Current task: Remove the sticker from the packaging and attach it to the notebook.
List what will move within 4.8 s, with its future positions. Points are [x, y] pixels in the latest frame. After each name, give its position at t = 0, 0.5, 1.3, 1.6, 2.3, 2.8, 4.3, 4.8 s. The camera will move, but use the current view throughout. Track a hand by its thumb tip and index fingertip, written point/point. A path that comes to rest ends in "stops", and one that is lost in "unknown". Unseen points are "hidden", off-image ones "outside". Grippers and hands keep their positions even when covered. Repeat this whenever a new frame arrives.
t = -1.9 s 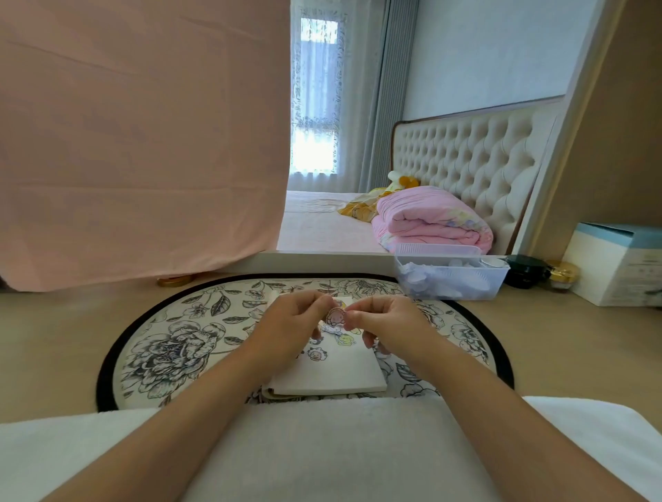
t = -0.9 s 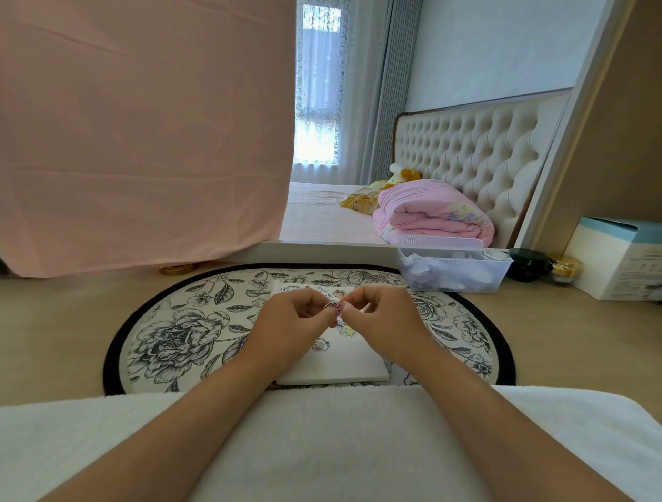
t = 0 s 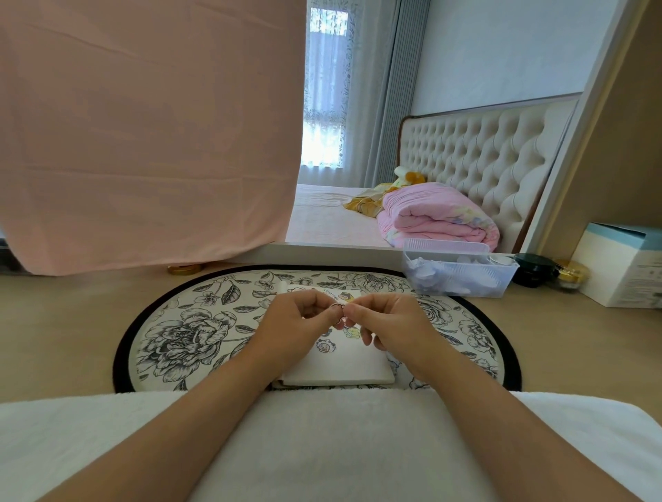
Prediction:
pink cartoon sticker: [339, 311] [339, 311] [339, 316] [337, 310] [340, 310] [340, 309] [384, 265] [382, 269]
white sticker backing paper: hidden hidden hidden hidden hidden [343, 310] [429, 258] hidden
left hand: [341, 310]/[342, 316] [337, 309]/[338, 316] [338, 317]/[340, 326] [338, 308]/[336, 312] [339, 310]/[339, 318] [336, 307]/[337, 316] [377, 261]/[378, 272] [375, 268]/[379, 277]
right hand: [347, 307]/[344, 313] [346, 307]/[340, 314] [349, 316]/[345, 325] [352, 309]/[345, 322] [343, 307]/[340, 313] [345, 306]/[341, 317] [436, 245]/[434, 251] [414, 256]/[412, 252]

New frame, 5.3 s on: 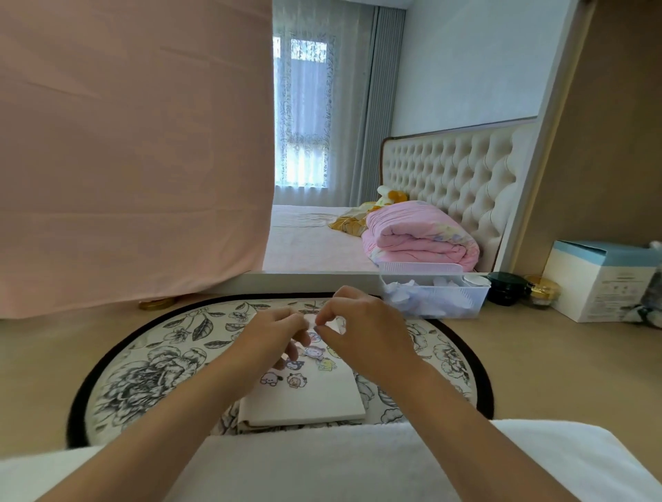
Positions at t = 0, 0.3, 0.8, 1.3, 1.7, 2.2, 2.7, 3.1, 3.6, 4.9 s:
pink cartoon sticker: [311, 322] [303, 328] [307, 321] [301, 350] [305, 357] [324, 365] [320, 377] [320, 376] [318, 379] hidden
left hand: [305, 323]/[311, 333] [298, 329]/[315, 342] [306, 329]/[309, 336] [291, 344]/[289, 349] [294, 352]/[291, 356] [294, 365]/[303, 347] [297, 367]/[306, 351] [296, 367]/[307, 350] [299, 374]/[318, 364] [309, 373]/[315, 370]
right hand: [313, 324]/[316, 323] [307, 329]/[307, 331] [312, 328]/[306, 330] [303, 347]/[307, 339] [313, 357]/[313, 361] [322, 361]/[332, 374] [316, 370]/[337, 387] [320, 371]/[345, 377] [314, 381]/[338, 378] [321, 402]/[314, 365]

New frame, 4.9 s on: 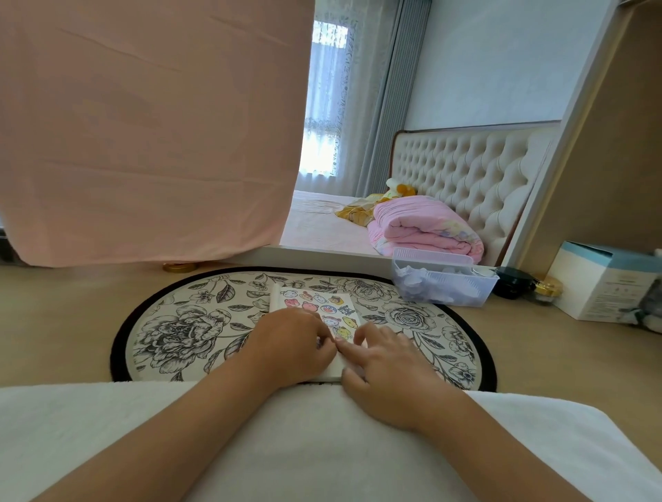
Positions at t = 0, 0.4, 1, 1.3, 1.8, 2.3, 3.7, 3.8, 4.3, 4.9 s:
left hand: [333, 336]/[336, 336] [337, 360]/[348, 343] [332, 348]/[341, 346] [317, 325]/[327, 319] [311, 323]/[321, 297] [316, 308]/[312, 291] [317, 310]/[322, 315] [314, 308]/[320, 315] [320, 310]/[324, 317] [318, 315]/[320, 318]
right hand: [343, 363]/[335, 331] [344, 367]/[339, 336] [353, 348]/[349, 345] [340, 314]/[339, 306] [332, 311]/[327, 314] [322, 321]/[311, 307] [324, 310]/[327, 319] [321, 310]/[325, 320] [322, 312]/[318, 316] [325, 310]/[319, 320]

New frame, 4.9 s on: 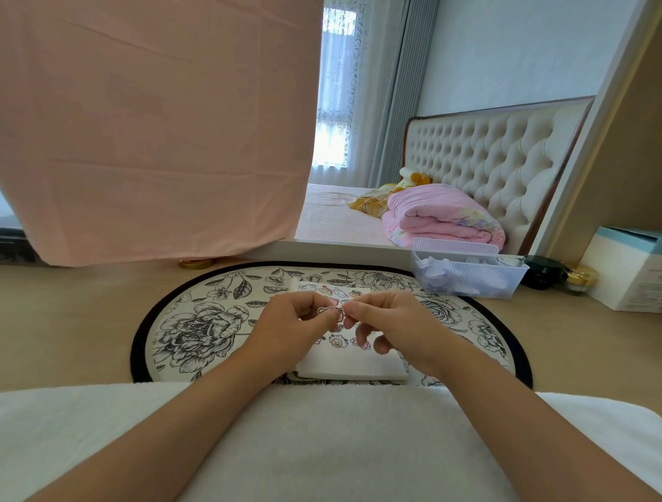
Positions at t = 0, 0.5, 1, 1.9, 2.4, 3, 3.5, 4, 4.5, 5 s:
white cartoon sticker with dark outline: [332, 313] [327, 311] [328, 309] [335, 304] [334, 305] [335, 301] [365, 284] [409, 257] [404, 265] [384, 280]
white sticker backing paper: hidden hidden hidden hidden hidden [338, 301] [369, 284] [444, 263] [435, 260] hidden
left hand: [338, 311]/[341, 315] [332, 310]/[338, 316] [332, 306]/[336, 317] [333, 304]/[329, 307] [334, 301]/[338, 312] [334, 302]/[333, 312] [370, 283]/[371, 289] [400, 261]/[405, 269] [397, 268]/[402, 278] [376, 284]/[383, 294]
right hand: [345, 305]/[340, 316] [341, 306]/[340, 316] [339, 302]/[333, 316] [343, 293]/[339, 301] [339, 296]/[333, 306] [338, 300]/[334, 304] [370, 280]/[367, 288] [445, 247]/[441, 257] [447, 247]/[441, 242] [388, 285]/[390, 279]

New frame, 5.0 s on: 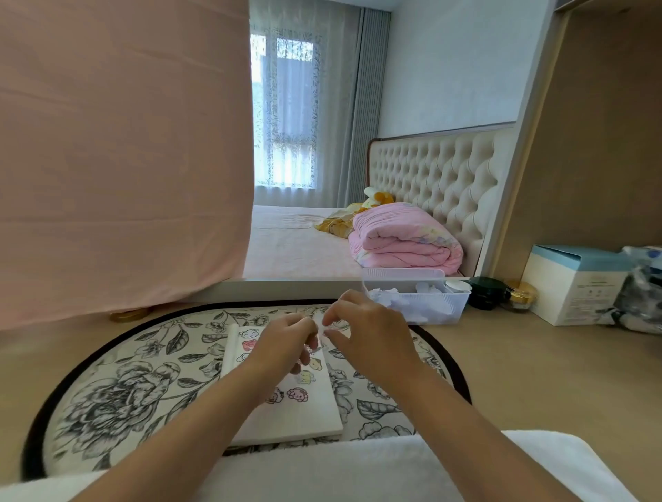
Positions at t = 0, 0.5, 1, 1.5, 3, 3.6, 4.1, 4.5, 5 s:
white cartoon sticker with dark outline: [319, 325] [305, 345] [294, 338] [305, 359] [321, 406] stops
left hand: [312, 330]/[317, 341] [280, 330]/[300, 358] [278, 347]/[279, 355] [289, 360]/[291, 377] [307, 420]/[319, 399] [316, 448]/[337, 424] [310, 422]/[322, 417] [268, 342]/[279, 319] [258, 352]/[261, 324]
right hand: [323, 330]/[324, 324] [306, 345]/[305, 349] [298, 348]/[300, 356] [300, 358]/[303, 365] [320, 412]/[312, 395] [334, 433]/[325, 418] [334, 433]/[322, 419] [294, 357]/[294, 329] [267, 348]/[276, 322]

